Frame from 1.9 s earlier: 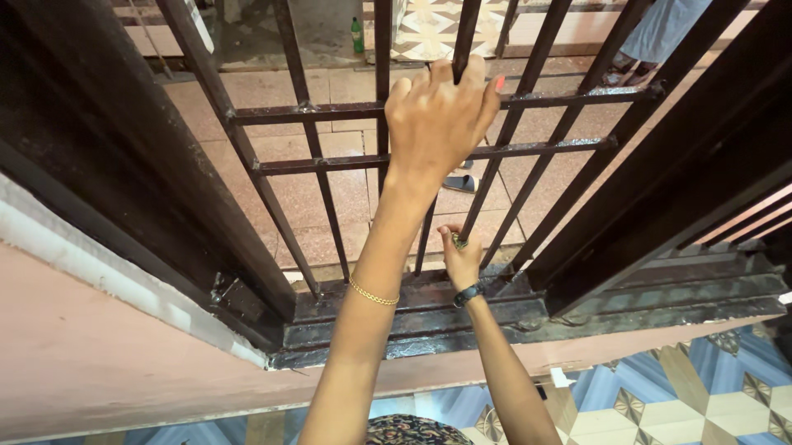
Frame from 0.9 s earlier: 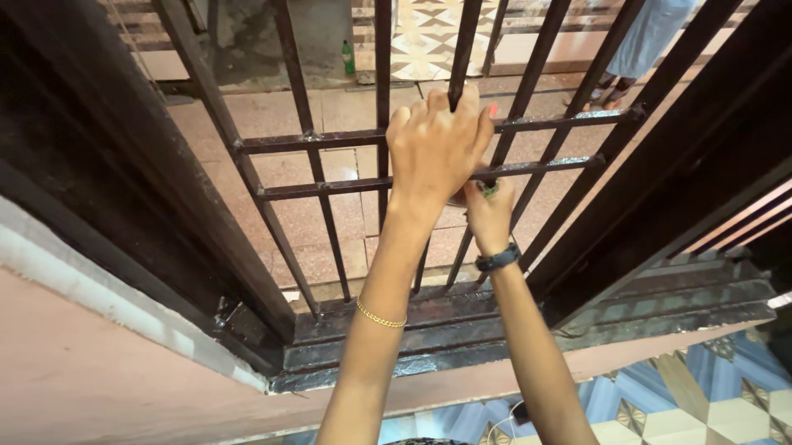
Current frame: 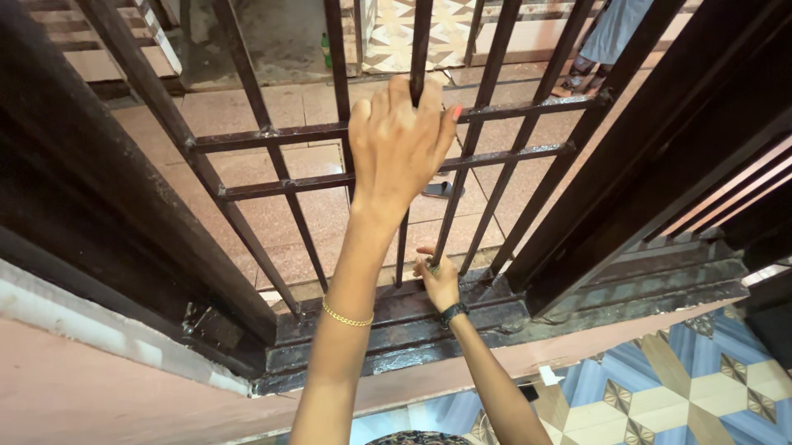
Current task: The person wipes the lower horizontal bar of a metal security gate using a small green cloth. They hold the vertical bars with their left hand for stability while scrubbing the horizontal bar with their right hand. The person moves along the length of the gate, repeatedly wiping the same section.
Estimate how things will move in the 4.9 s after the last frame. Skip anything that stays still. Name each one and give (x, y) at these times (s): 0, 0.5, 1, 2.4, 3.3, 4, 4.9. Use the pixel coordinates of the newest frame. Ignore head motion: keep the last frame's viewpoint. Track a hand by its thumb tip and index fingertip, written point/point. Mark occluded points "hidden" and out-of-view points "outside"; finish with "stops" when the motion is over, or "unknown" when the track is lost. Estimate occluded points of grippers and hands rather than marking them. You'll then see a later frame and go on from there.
small green patterned cloth: (433, 267) (453, 221) (447, 231) (415, 222) (419, 210) (406, 253) (415, 193)
left hand: (453, 103)/(425, 85) (449, 99)/(419, 93) (389, 107)/(369, 100) (269, 26)/outside (270, 28)/outside (263, 39)/outside (265, 47)/outside
right hand: (419, 259)/(419, 250) (430, 214)/(441, 191) (432, 212)/(432, 209) (395, 206)/(389, 200) (388, 197)/(388, 184) (387, 241)/(382, 240) (387, 183)/(379, 172)

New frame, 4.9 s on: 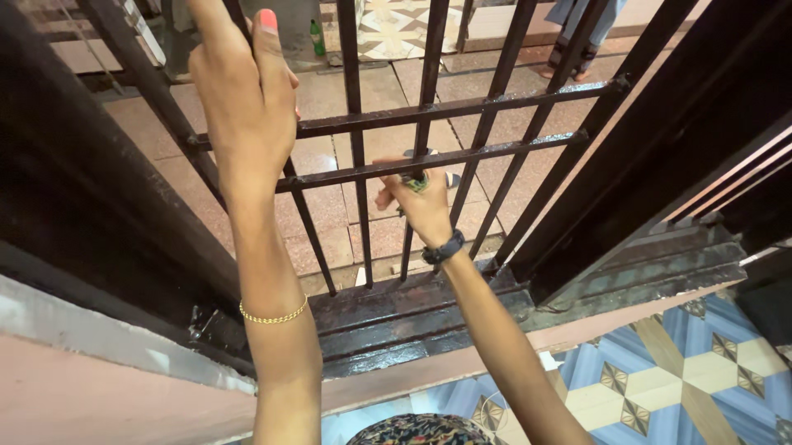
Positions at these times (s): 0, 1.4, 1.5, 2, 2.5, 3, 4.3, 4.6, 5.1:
small green patterned cloth: (416, 184) (420, 189) (419, 182) (409, 248) (401, 287) (437, 259) (365, 186) (361, 232) (366, 271)
left hand: (261, 31)/outside (262, 12)/outside (262, 10)/outside (269, 18)/outside (271, 13)/outside (282, 16)/(266, 34) (283, 16)/(249, 6) (279, 18)/outside (261, 47)/(253, 13)
right hand: (387, 175)/(378, 163) (388, 182)/(387, 166) (390, 171)/(387, 170) (388, 236)/(383, 240) (393, 290)/(405, 254) (433, 255)/(435, 251) (328, 167)/(341, 185) (343, 225)/(354, 246) (350, 269)/(362, 281)

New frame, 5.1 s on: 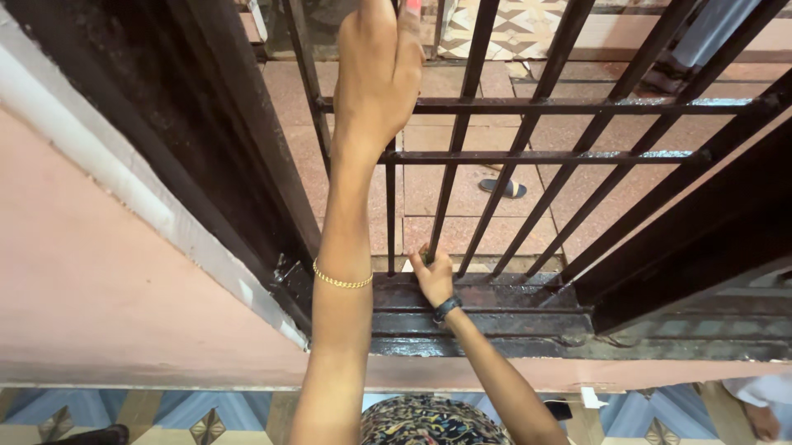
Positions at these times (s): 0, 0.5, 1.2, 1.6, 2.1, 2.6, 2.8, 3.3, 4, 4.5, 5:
small green patterned cloth: (427, 257) (451, 175) (426, 254) (437, 192) (427, 251) (447, 241) (386, 192) (379, 244) (393, 175) (391, 239) hidden
left hand: (401, 23)/outside (407, 6)/(405, 17) outside outside/(399, 7) outside (410, 9)/outside (412, 5)/outside (411, 4)/outside (412, 2)/outside (408, 7)/outside (411, 10)/(398, 23)
right hand: (413, 252)/(421, 265) (418, 162)/(431, 167) (412, 252)/(421, 261) (431, 205)/(440, 171) (421, 247)/(425, 241) (455, 249)/(454, 220) (411, 196)/(400, 165) (384, 267)/(394, 230) (375, 177)/(384, 141) (374, 234)/(380, 230) (400, 288)/(401, 262)

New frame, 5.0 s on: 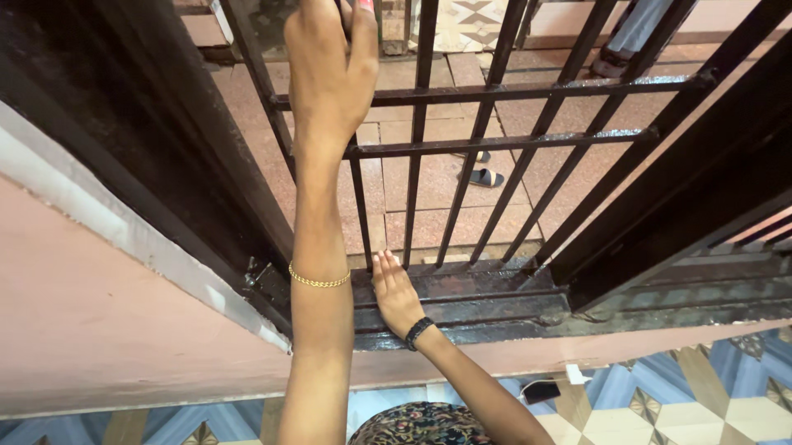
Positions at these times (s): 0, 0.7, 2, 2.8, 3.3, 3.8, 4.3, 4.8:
small green patterned cloth: hidden hidden (369, 279) (365, 276) (355, 278) (360, 306) (375, 279) (386, 276)
left hand: outside/(346, 14) (361, 5)/(354, 9) (361, 34)/outside (389, 106)/(356, 84) (356, 106)/(356, 86) (359, 106)/(356, 89) (364, 111)/(355, 76) (363, 114)/(361, 80)
right hand: (379, 283)/(378, 257) (381, 282)/(377, 257) (361, 293)/(347, 270) (355, 294)/(345, 267) (359, 293)/(351, 271) (387, 310)/(364, 289) (391, 299)/(374, 273) (391, 291)/(381, 266)

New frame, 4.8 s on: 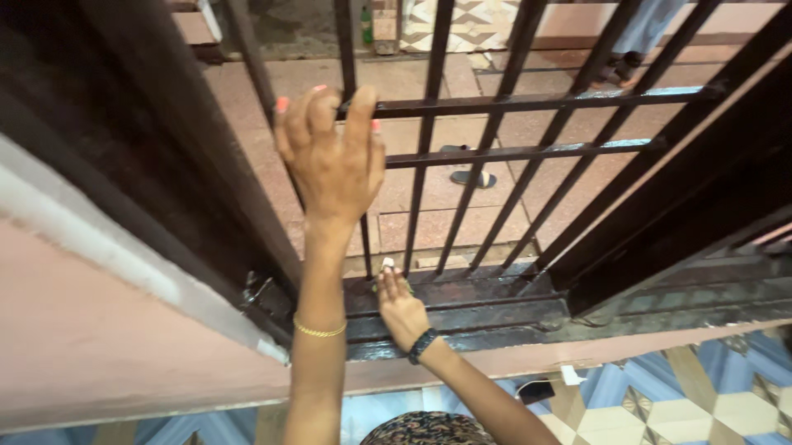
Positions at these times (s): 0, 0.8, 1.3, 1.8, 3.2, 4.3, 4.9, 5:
small green patterned cloth: (389, 283) (389, 279) (391, 277) (397, 290) (411, 272) stops
right hand: (394, 298)/(383, 274) (386, 289)/(381, 270) (396, 296)/(385, 276) (421, 300)/(400, 281) (420, 283)/(412, 262) (419, 290)/(411, 264) (424, 288)/(411, 263) (428, 297)/(413, 270)

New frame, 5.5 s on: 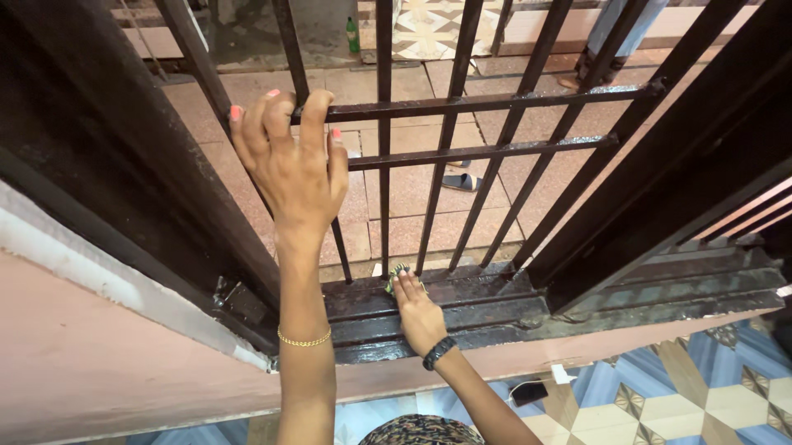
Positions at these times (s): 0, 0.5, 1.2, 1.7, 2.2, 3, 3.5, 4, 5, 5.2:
small green patterned cloth: (398, 279) (400, 277) (423, 278) (443, 271) (438, 271) (430, 270) (434, 272) stops
right hand: (413, 307)/(396, 277) (409, 302)/(399, 276) (443, 291)/(428, 273) (436, 290)/(425, 268) (433, 280)/(426, 263) (437, 289)/(430, 271) (444, 295)/(434, 274) stops

